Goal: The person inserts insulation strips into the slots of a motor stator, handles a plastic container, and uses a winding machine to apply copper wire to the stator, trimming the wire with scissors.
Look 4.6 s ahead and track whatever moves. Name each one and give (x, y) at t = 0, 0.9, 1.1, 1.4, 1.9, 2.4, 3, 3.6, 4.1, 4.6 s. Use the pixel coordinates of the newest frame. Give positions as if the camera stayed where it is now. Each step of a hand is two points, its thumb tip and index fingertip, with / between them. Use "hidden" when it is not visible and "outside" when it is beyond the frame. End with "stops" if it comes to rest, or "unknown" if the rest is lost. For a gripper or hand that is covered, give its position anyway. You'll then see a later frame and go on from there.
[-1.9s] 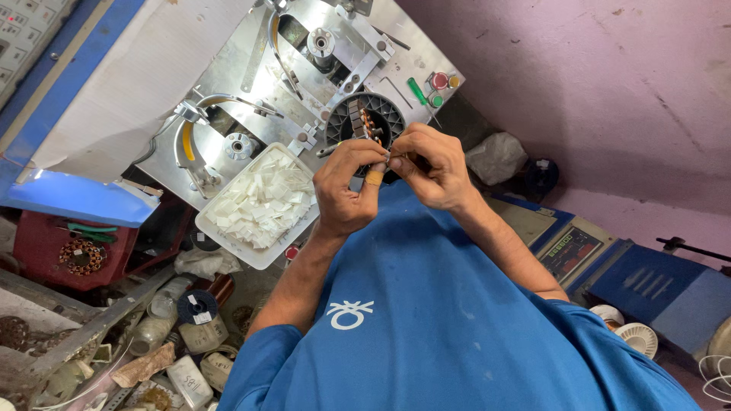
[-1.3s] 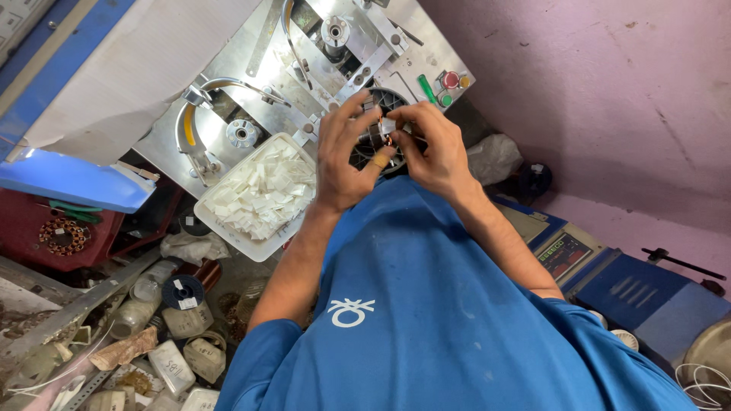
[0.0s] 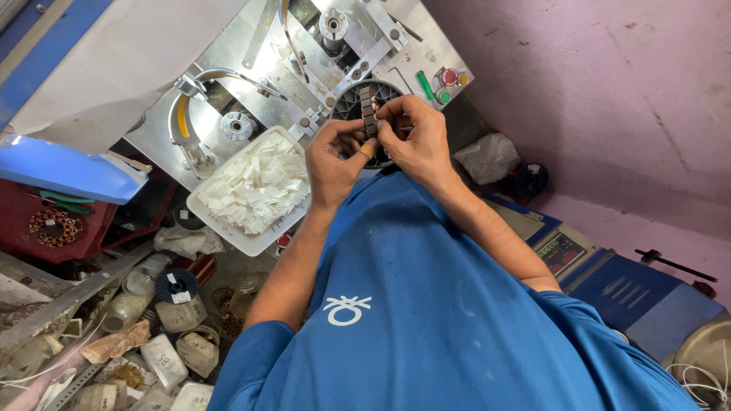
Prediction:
white insulation strip: hidden hidden hidden (407, 144) (395, 144) (401, 150) (395, 148) (380, 120) stops
left hand: (374, 143)/(364, 125) (364, 133)/(366, 126) (364, 127)/(363, 120) (399, 154)/(399, 138) (385, 147)/(386, 118) (396, 151)/(394, 145) (387, 159)/(389, 153) (400, 160)/(367, 92) (391, 161)/(366, 98) (367, 135)/(362, 123)
right hand: (383, 121)/(385, 113) (384, 129)/(385, 122) (384, 129)/(384, 122) (433, 108)/(402, 98) (403, 158)/(401, 153) (408, 153)/(412, 147) (400, 155)/(398, 139) (386, 124)/(384, 114) stops

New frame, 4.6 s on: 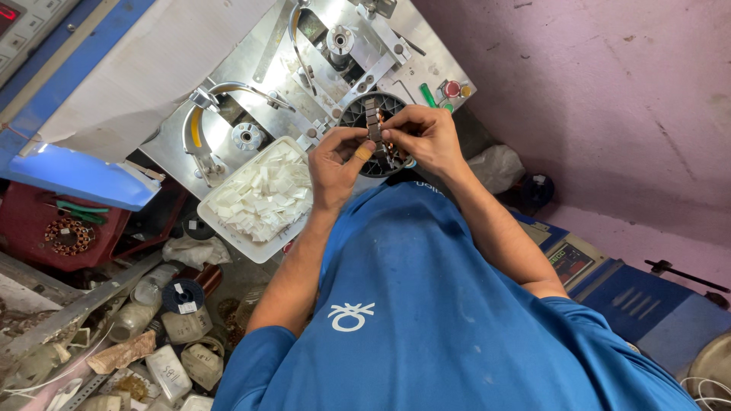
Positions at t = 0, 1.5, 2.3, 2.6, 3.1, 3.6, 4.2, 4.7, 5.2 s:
copper-wound motor stator: (375, 126) (387, 138) (387, 138) (387, 138) (387, 138) (383, 142) (379, 135) stops
white insulation strip: hidden hidden (393, 160) (400, 153) (391, 162) (387, 125) (386, 133) stops
left hand: (370, 145)/(366, 133) (413, 168)/(415, 159) (385, 147)/(383, 133) (392, 155)/(391, 148) (384, 168)/(384, 164) (401, 178)/(376, 104) (398, 175)/(374, 111) (371, 143)/(371, 134) (371, 140)/(372, 133)
right hand: (384, 133)/(385, 129) (445, 121)/(397, 131) (401, 167)/(397, 163) (404, 162)/(408, 155) (394, 168)/(398, 155) (391, 132)/(393, 116) (386, 136)/(389, 127) (391, 136)/(392, 129) (395, 142)/(391, 131)

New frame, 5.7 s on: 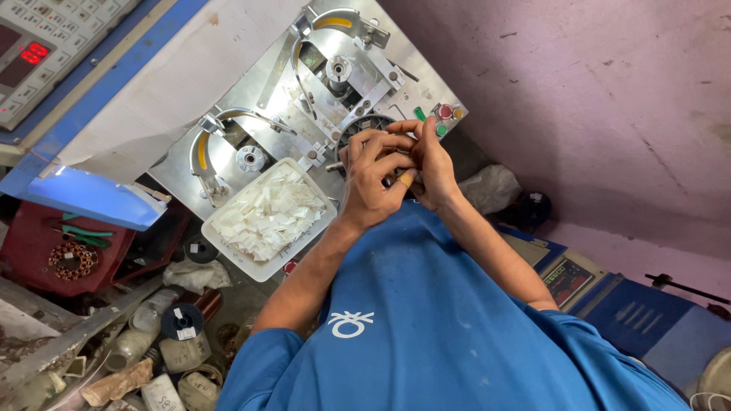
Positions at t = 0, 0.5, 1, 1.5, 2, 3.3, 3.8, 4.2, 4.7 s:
copper-wound motor stator: (365, 130) (365, 130) (365, 130) (365, 130) (384, 147) (369, 140) (373, 143) stops
white insulation strip: hidden (394, 167) (401, 167) (393, 172) (389, 145) (375, 140) stops
left hand: (414, 173)/(412, 168) (387, 160)/(390, 145) (397, 167)/(398, 162) (385, 172)/(387, 170) (384, 158)/(379, 134) (375, 162)/(358, 139) (369, 158)/(365, 144) (363, 156)/(366, 144) (362, 155)/(364, 145)
right hand: (437, 118)/(394, 130) (407, 169)/(405, 163) (409, 169)/(409, 164) (394, 170)/(403, 168) (395, 152)/(395, 137) (379, 147)/(378, 140) (390, 145)/(388, 137) (385, 148)/(384, 142) (382, 150)/(380, 142)

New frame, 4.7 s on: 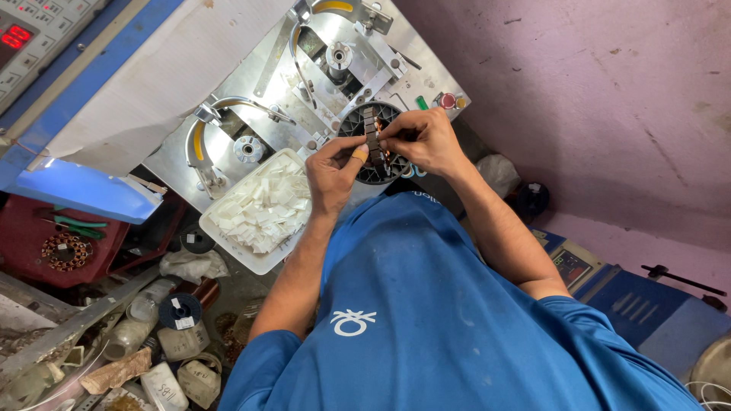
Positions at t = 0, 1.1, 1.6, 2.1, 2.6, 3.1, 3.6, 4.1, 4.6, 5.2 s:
white insulation strip: hidden (424, 179) (412, 166) (410, 168) (402, 173) (390, 138) (386, 136) stops
left hand: (363, 148)/(365, 138) (422, 183)/(418, 175) (408, 171)/(404, 154) (408, 176)/(407, 163) (397, 175)/(396, 172) (395, 165)/(366, 108) (404, 173)/(377, 113) (403, 172)/(375, 110) (366, 148)/(365, 139) (366, 150)/(365, 142)
right hand: (384, 143)/(382, 135) (440, 127)/(395, 136) (419, 165)/(418, 162) (418, 167)/(418, 162) (408, 177)/(406, 171) (395, 146)/(393, 129) (391, 141)/(391, 132) (391, 142)/(385, 132) (393, 140)/(392, 134) (386, 144)/(384, 134)

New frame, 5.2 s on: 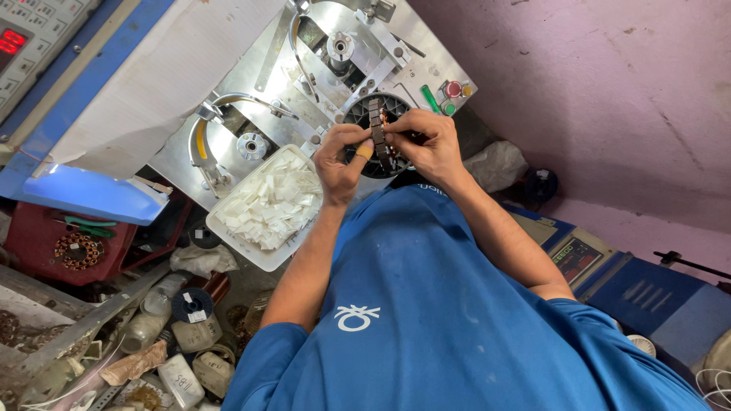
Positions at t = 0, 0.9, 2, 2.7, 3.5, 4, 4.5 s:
white insulation strip: hidden hidden (414, 160) (398, 145) (389, 127) stops
left hand: (369, 143)/(368, 135) (422, 176)/(424, 168) (409, 162)/(408, 156) (394, 154)/(395, 146) (408, 165)/(376, 106) (403, 162)/(376, 102) (384, 143)/(375, 129)
right hand: (389, 137)/(387, 127) (444, 109)/(397, 119) (422, 159)/(421, 156) (403, 152)/(403, 136) (397, 137)/(394, 127) (397, 132)/(395, 123) (403, 132)/(401, 125)

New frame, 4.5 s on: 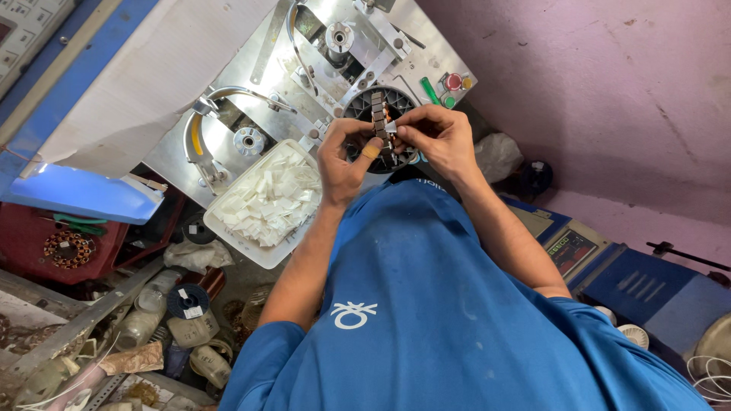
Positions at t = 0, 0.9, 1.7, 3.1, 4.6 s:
small bunch of white insulation strips: hidden hidden hidden (398, 171) (481, 121)
left hand: (382, 140)/(373, 126) (370, 135)/(370, 129) (279, 184)/(270, 184) (399, 172)/(394, 164) (473, 122)/(471, 116)
right hand: (401, 129)/(399, 122) (391, 130)/(394, 128) (286, 200)/(283, 184) (400, 174)/(393, 163) (494, 119)/(488, 109)

